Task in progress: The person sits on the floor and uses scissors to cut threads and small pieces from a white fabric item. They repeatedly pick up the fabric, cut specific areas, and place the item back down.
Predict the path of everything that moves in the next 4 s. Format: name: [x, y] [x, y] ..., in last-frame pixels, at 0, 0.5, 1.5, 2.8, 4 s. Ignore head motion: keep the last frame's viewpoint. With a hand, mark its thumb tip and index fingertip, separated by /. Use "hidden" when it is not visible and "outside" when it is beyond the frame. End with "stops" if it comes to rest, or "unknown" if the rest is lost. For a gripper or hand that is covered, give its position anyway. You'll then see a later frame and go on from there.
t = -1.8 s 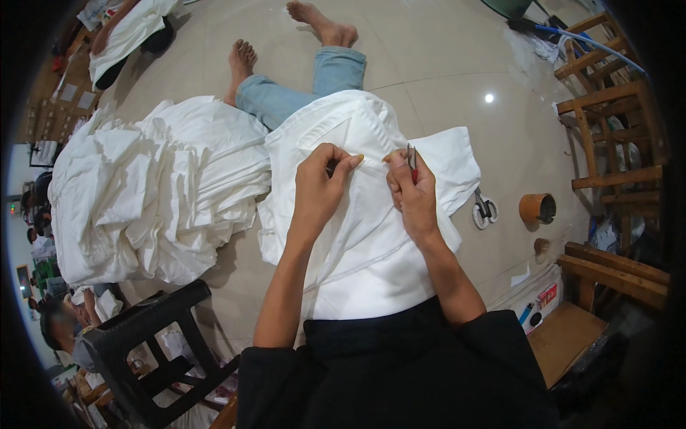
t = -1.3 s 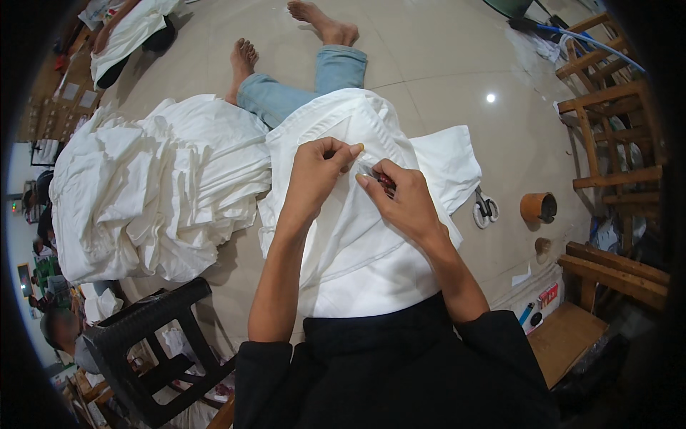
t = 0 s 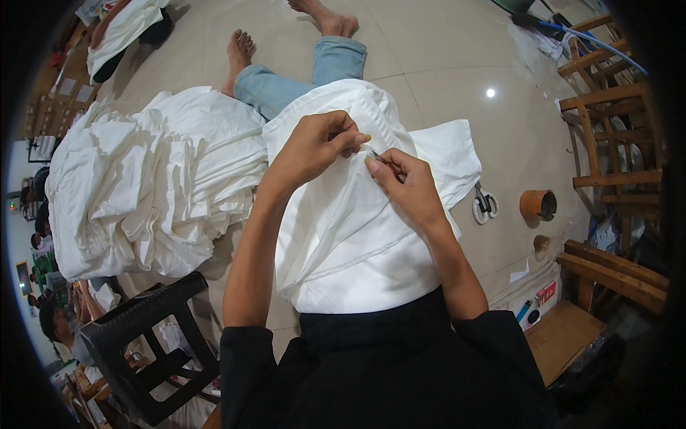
white fabric garment: [357, 209] [356, 209] [347, 198] [356, 200] [362, 211]
red-handled thread snips: [386, 163] [384, 163] [408, 175] [410, 169] [409, 169]
left hand: [360, 136]/[354, 143] [365, 138]/[354, 143] [299, 230]/[284, 211] [355, 131]/[348, 131] [372, 189]/[372, 177]
right hand: [369, 163]/[379, 177] [365, 159]/[379, 173] [407, 146]/[397, 164] [390, 170]/[401, 162] [415, 141]/[394, 155]

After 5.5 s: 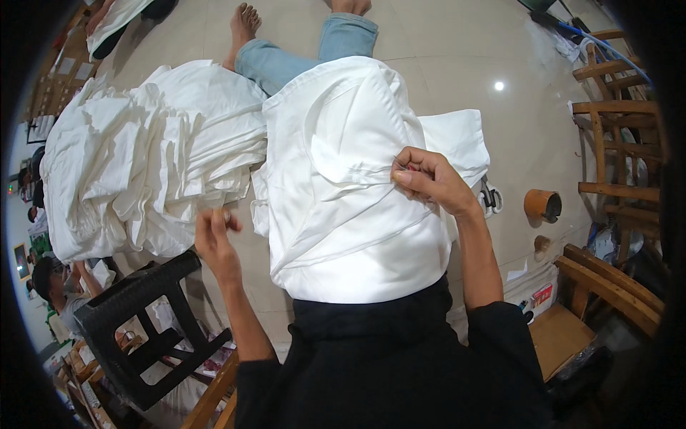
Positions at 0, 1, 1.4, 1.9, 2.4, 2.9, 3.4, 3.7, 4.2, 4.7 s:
white fabric garment: [356, 188] [340, 174] [355, 166] [353, 165] [351, 165] [351, 164] [363, 181] [376, 187] [387, 190] [351, 181]
red-handled thread snips: [412, 168] [402, 162] [412, 172] [405, 175] [402, 174] [403, 173] [433, 179] [463, 197] [437, 225] [402, 176]
left hand: [218, 211]/[229, 217] [368, 177]/[378, 190] [367, 169]/[377, 186] [368, 168]/[375, 182] [366, 167]/[376, 182] [366, 166]/[377, 180] [367, 193]/[346, 174] [341, 160]/[346, 145] [366, 208]/[386, 175] [276, 145]/[277, 127]
right hand: [397, 175]/[398, 179] [390, 163]/[392, 164] [393, 179]/[404, 177] [388, 182]/[398, 179] [387, 181]/[398, 179] [387, 181]/[398, 179] [435, 157]/[423, 165] [471, 183]/[455, 183] [411, 222]/[427, 213] [401, 176]/[401, 157]

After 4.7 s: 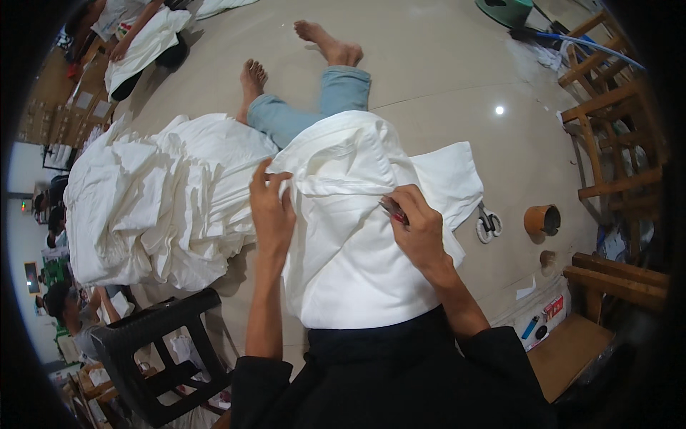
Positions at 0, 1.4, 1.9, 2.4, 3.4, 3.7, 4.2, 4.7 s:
white fabric garment: [354, 220] [343, 228] [344, 228] [343, 228] [344, 230] [345, 231] [346, 231] [338, 228]
red-handled thread snips: [397, 212] [381, 165] [374, 176] [372, 173] [358, 167] [359, 165] [358, 166] [384, 176]
left hand: [288, 191]/[289, 177] [341, 179]/[338, 174] [340, 174]/[337, 169] [343, 173]/[338, 168] [330, 156]/[336, 161] [330, 155]/[336, 161] [331, 155]/[337, 159] [221, 246]/[241, 252]
right hand: [397, 212]/[394, 196] [391, 138]/[370, 162] [357, 182]/[373, 185] [354, 181]/[370, 188] [342, 175]/[359, 177] [338, 171]/[357, 177] [337, 174]/[352, 174] [374, 159]/[377, 165]

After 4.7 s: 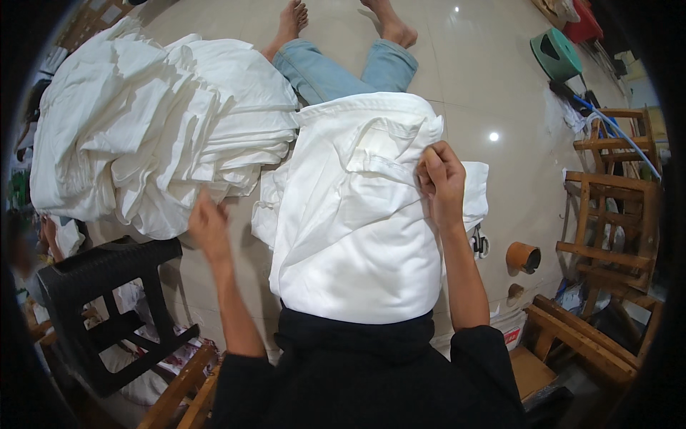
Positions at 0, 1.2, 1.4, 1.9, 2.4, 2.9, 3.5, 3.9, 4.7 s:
white fabric garment: [359, 211] [392, 218] [392, 219] [386, 217] [384, 216] [376, 211] [378, 210] [397, 221] [401, 222]
red-handled thread snips: [428, 174] [426, 183] [433, 190] [426, 184] [423, 180] [434, 185] [443, 181] [438, 180] [438, 183]
left hand: [203, 195]/[224, 206] [391, 174]/[396, 161] [402, 178]/[402, 172] [400, 166]/[392, 169] [404, 165]/[397, 165] [257, 162]/[270, 167] [264, 224]/[267, 208] [415, 189]/[416, 178] [414, 182]/[414, 175]
right hand: [426, 154]/[422, 159] [424, 167]/[417, 175] [437, 166]/[424, 179] [409, 186]/[415, 198] [406, 183]/[416, 196] [419, 174]/[420, 193] [431, 182]/[431, 186] [431, 181]/[426, 188] [431, 184]/[423, 190]

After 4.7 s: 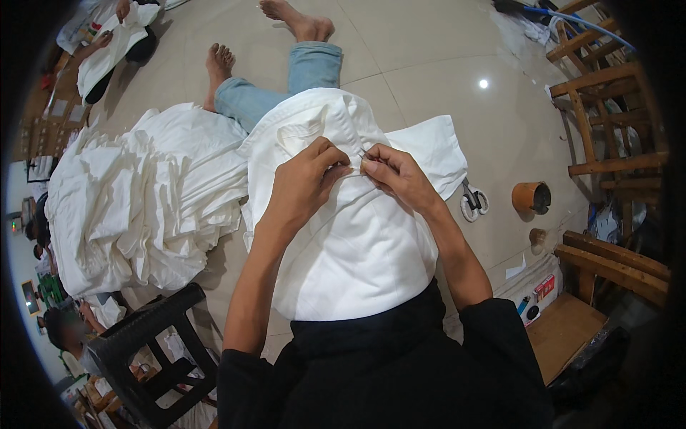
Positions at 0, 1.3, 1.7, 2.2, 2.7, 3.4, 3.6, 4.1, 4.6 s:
white fabric garment: [348, 212] [347, 214] [347, 214] [347, 216] [346, 216] [342, 208] [338, 207] [338, 201] [352, 197]
red-handled thread snips: [375, 160] [369, 167] [363, 169] [366, 169] [366, 169] [427, 192] [445, 202] [462, 239] [466, 240]
left hand: [346, 169]/[343, 162] [334, 175]/[336, 170] [333, 175]/[336, 170] [333, 175]/[335, 170] [334, 174]/[336, 170] [314, 174]/[316, 167] [192, 142]/[210, 136] [221, 138]/[217, 141] [290, 271]/[298, 268]
right hand: [366, 164]/[364, 172] [356, 178]/[368, 177] [350, 178]/[362, 174] [349, 175]/[363, 176] [348, 174]/[365, 176] [434, 173]/[420, 183] [436, 196]/[441, 200] [454, 237]/[463, 238] [445, 226]/[436, 220]

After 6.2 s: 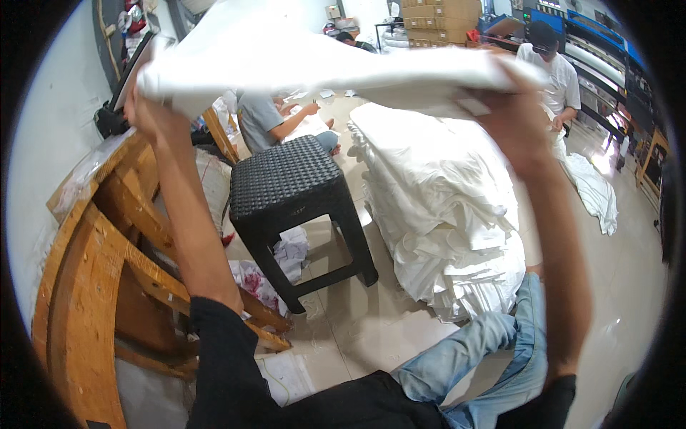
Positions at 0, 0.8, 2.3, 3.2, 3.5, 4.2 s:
white fabric garment: [311, 59] [329, 163] [292, 178] [286, 176] [288, 175] [278, 176]
left hand: [143, 82]/[148, 73] [226, 224]/[226, 218] [203, 225]/[211, 222] [220, 209]/[231, 209] [217, 224]/[224, 219] [210, 233]/[213, 235]
right hand: [497, 75]/[472, 68] [385, 154]/[382, 160] [361, 185]/[364, 186] [370, 156]/[367, 162] [365, 166]/[361, 171] [364, 203]/[356, 208]

